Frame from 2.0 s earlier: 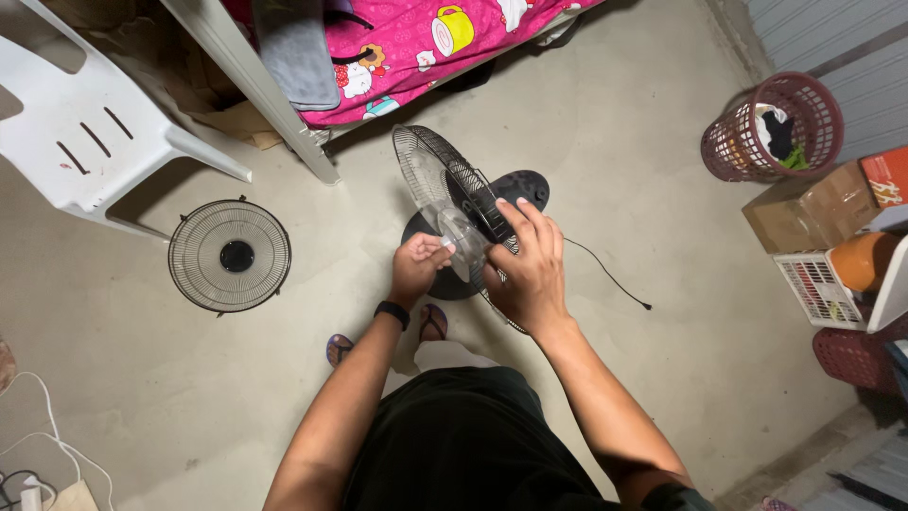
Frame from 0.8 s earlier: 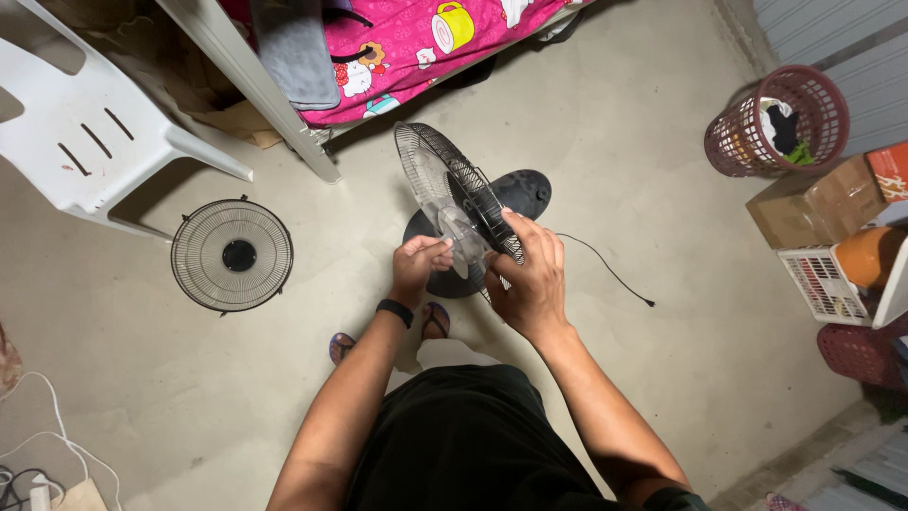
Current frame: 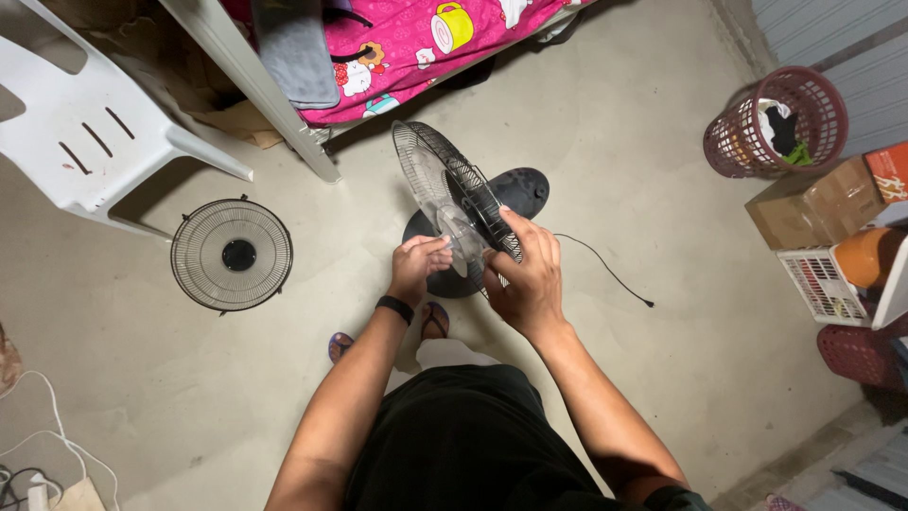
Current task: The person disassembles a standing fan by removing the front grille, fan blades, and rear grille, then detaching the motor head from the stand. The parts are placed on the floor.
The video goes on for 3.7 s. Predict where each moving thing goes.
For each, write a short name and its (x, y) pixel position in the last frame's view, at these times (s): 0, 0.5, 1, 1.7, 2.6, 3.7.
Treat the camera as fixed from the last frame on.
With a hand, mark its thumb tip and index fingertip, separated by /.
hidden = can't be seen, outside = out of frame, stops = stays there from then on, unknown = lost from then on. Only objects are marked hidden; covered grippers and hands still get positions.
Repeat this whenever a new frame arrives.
left hand: (445, 237)/(443, 243) (446, 239)/(444, 243) (448, 238)/(447, 237) (450, 233)/(449, 237) (431, 251)/(429, 256) (243, 423)/(243, 432)
right hand: (490, 263)/(490, 259) (485, 268)/(487, 263) (487, 269)/(484, 261) (489, 267)/(484, 261) (486, 271)/(482, 261) (261, 381)/(262, 371)

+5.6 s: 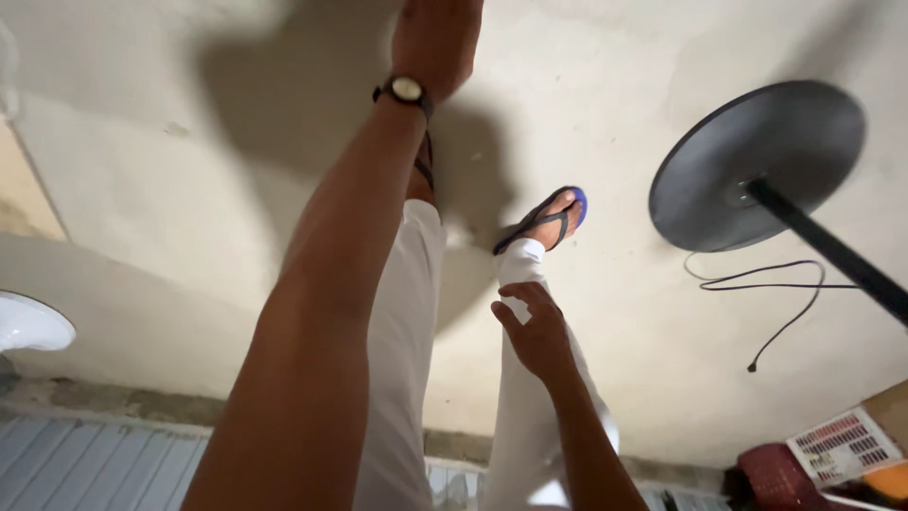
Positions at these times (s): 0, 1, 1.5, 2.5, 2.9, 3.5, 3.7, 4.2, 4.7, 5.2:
right hand: (497, 305)/(504, 291) outside outside outside outside outside outside outside outside outside

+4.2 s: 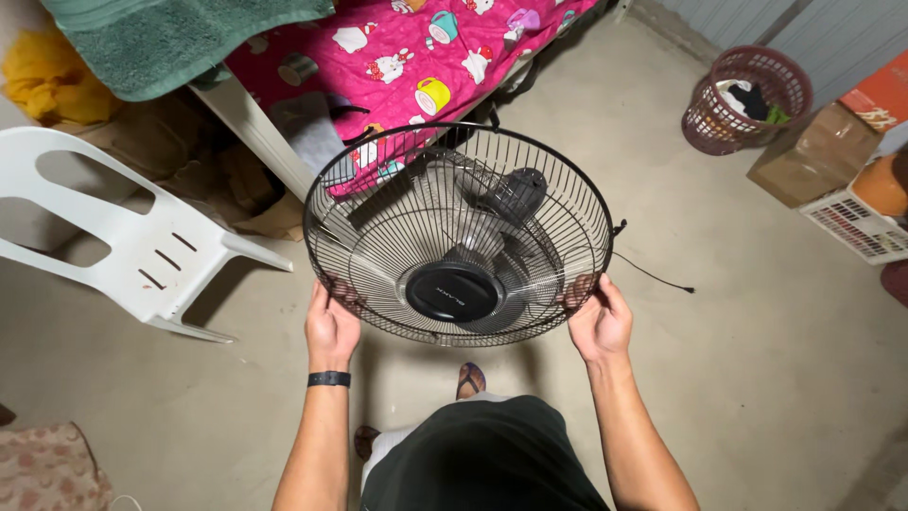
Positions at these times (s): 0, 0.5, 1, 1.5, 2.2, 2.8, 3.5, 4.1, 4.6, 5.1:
black wire front fan grille: (457, 248) (453, 273) (469, 287) (433, 252) (396, 243) (373, 235) (412, 247) (436, 227) (447, 227) (450, 224)
left hand: (321, 281)/(330, 268) (281, 250)/(285, 246) (346, 213)/(342, 205) (314, 201)/(321, 197) (339, 236)/(366, 244) (325, 185)/(340, 174) (339, 202)/(364, 205) (386, 174)/(386, 150) (407, 188)/(403, 166) (409, 188)/(405, 167)
right hand: (606, 277)/(590, 286) (599, 300)/(586, 297) (579, 338)/(569, 328) (568, 334)/(561, 323) (482, 279)/(484, 277) (443, 248)/(448, 246) (496, 292)/(497, 289) (527, 238)/(526, 253) (517, 222)/(525, 229) (519, 214)/(529, 221)

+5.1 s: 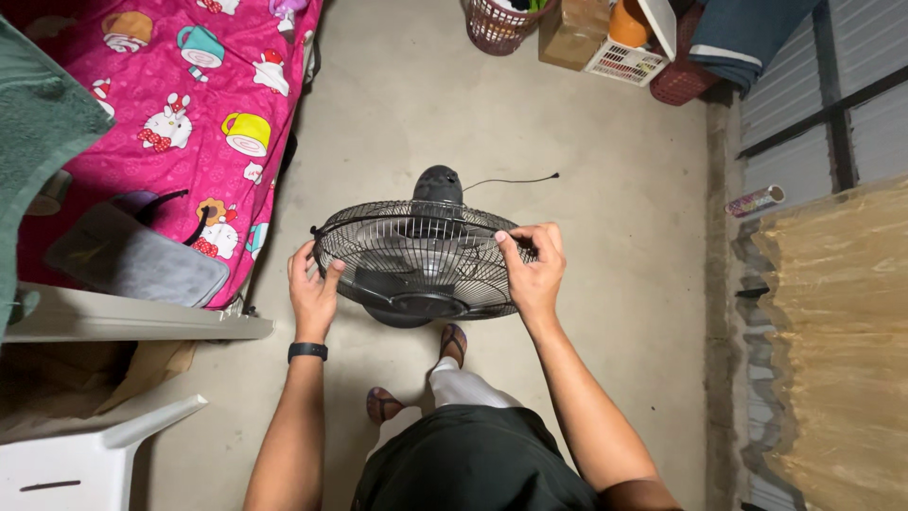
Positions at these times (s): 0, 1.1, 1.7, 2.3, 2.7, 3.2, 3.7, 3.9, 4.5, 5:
black wire front fan grille: (423, 277) (430, 264) (431, 264) (433, 264) (432, 263) (433, 261) (436, 265) (433, 265) (439, 269) (438, 272)
black standing fan: (430, 234) (430, 234) (430, 234) (430, 234) (429, 237) (433, 235) (433, 238) (429, 239) (414, 246) (402, 256)
left hand: (342, 262)/(317, 242) (343, 261)/(306, 239) (345, 261)/(310, 235) (355, 264)/(306, 218) (352, 264)/(310, 219) (352, 257)/(316, 216) (352, 264)/(317, 221) (352, 269)/(311, 218) (514, 287)/(526, 204) (511, 281)/(517, 222)
right hand: (500, 235)/(512, 236) (520, 281)/(554, 260) (517, 281)/(556, 258) (518, 280)/(550, 254) (521, 278)/(547, 252) (523, 273)/(548, 251) (519, 285)/(547, 258) (520, 299)/(550, 266) (502, 300)/(498, 293) (496, 298)/(490, 293)

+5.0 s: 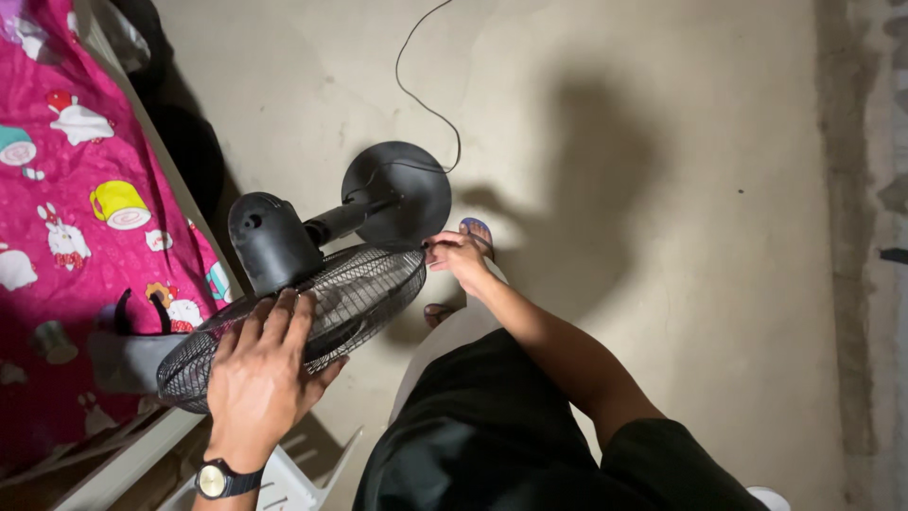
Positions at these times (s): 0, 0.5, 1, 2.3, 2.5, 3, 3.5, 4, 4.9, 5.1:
black wire front fan grille: (301, 334) (305, 341) (311, 337) (337, 325) (350, 319) (338, 323) (339, 310) (330, 305) (366, 286) (384, 291)
black standing fan: (295, 284) (296, 283) (295, 287) (302, 283) (312, 276) (305, 285) (324, 265) (323, 255) (352, 240) (377, 241)
left hand: (338, 364)/(304, 290) (340, 358)/(309, 290) (343, 362)/(285, 284) (266, 315)/(274, 301) (279, 311)/(285, 295) (254, 319)/(248, 309) (275, 269)/(268, 244) (314, 239)/(316, 216) (347, 230)/(351, 215) (374, 230)/(383, 209)
right hand: (435, 249)/(427, 245) (434, 254)/(424, 247) (440, 255)/(430, 244) (315, 354)/(341, 286) (309, 354)/(336, 284) (333, 346)/(366, 270) (461, 326)/(475, 300) (473, 402)/(474, 399) (409, 431)/(399, 435) (416, 440)/(412, 435)

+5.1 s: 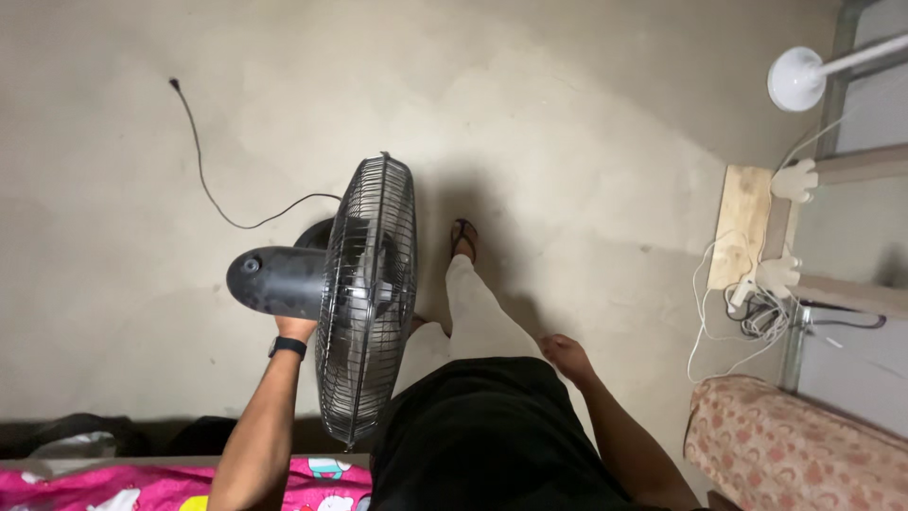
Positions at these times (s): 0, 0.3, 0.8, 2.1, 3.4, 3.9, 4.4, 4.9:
black wire front fan grille: (386, 304) (414, 273) (458, 179) (526, 69) outside outside outside outside
black standing fan: (333, 287) (365, 242) (417, 139) (515, 14) outside outside outside outside
left hand: (319, 283)/(307, 267) (354, 241)/(341, 222) (412, 124)/(407, 120) outside outside outside outside outside
right hand: (537, 337)/(534, 340) (563, 326)/(557, 323) (603, 301)/(592, 316) (508, 293)/(504, 303) (636, 103)/(625, 111) outside outside outside

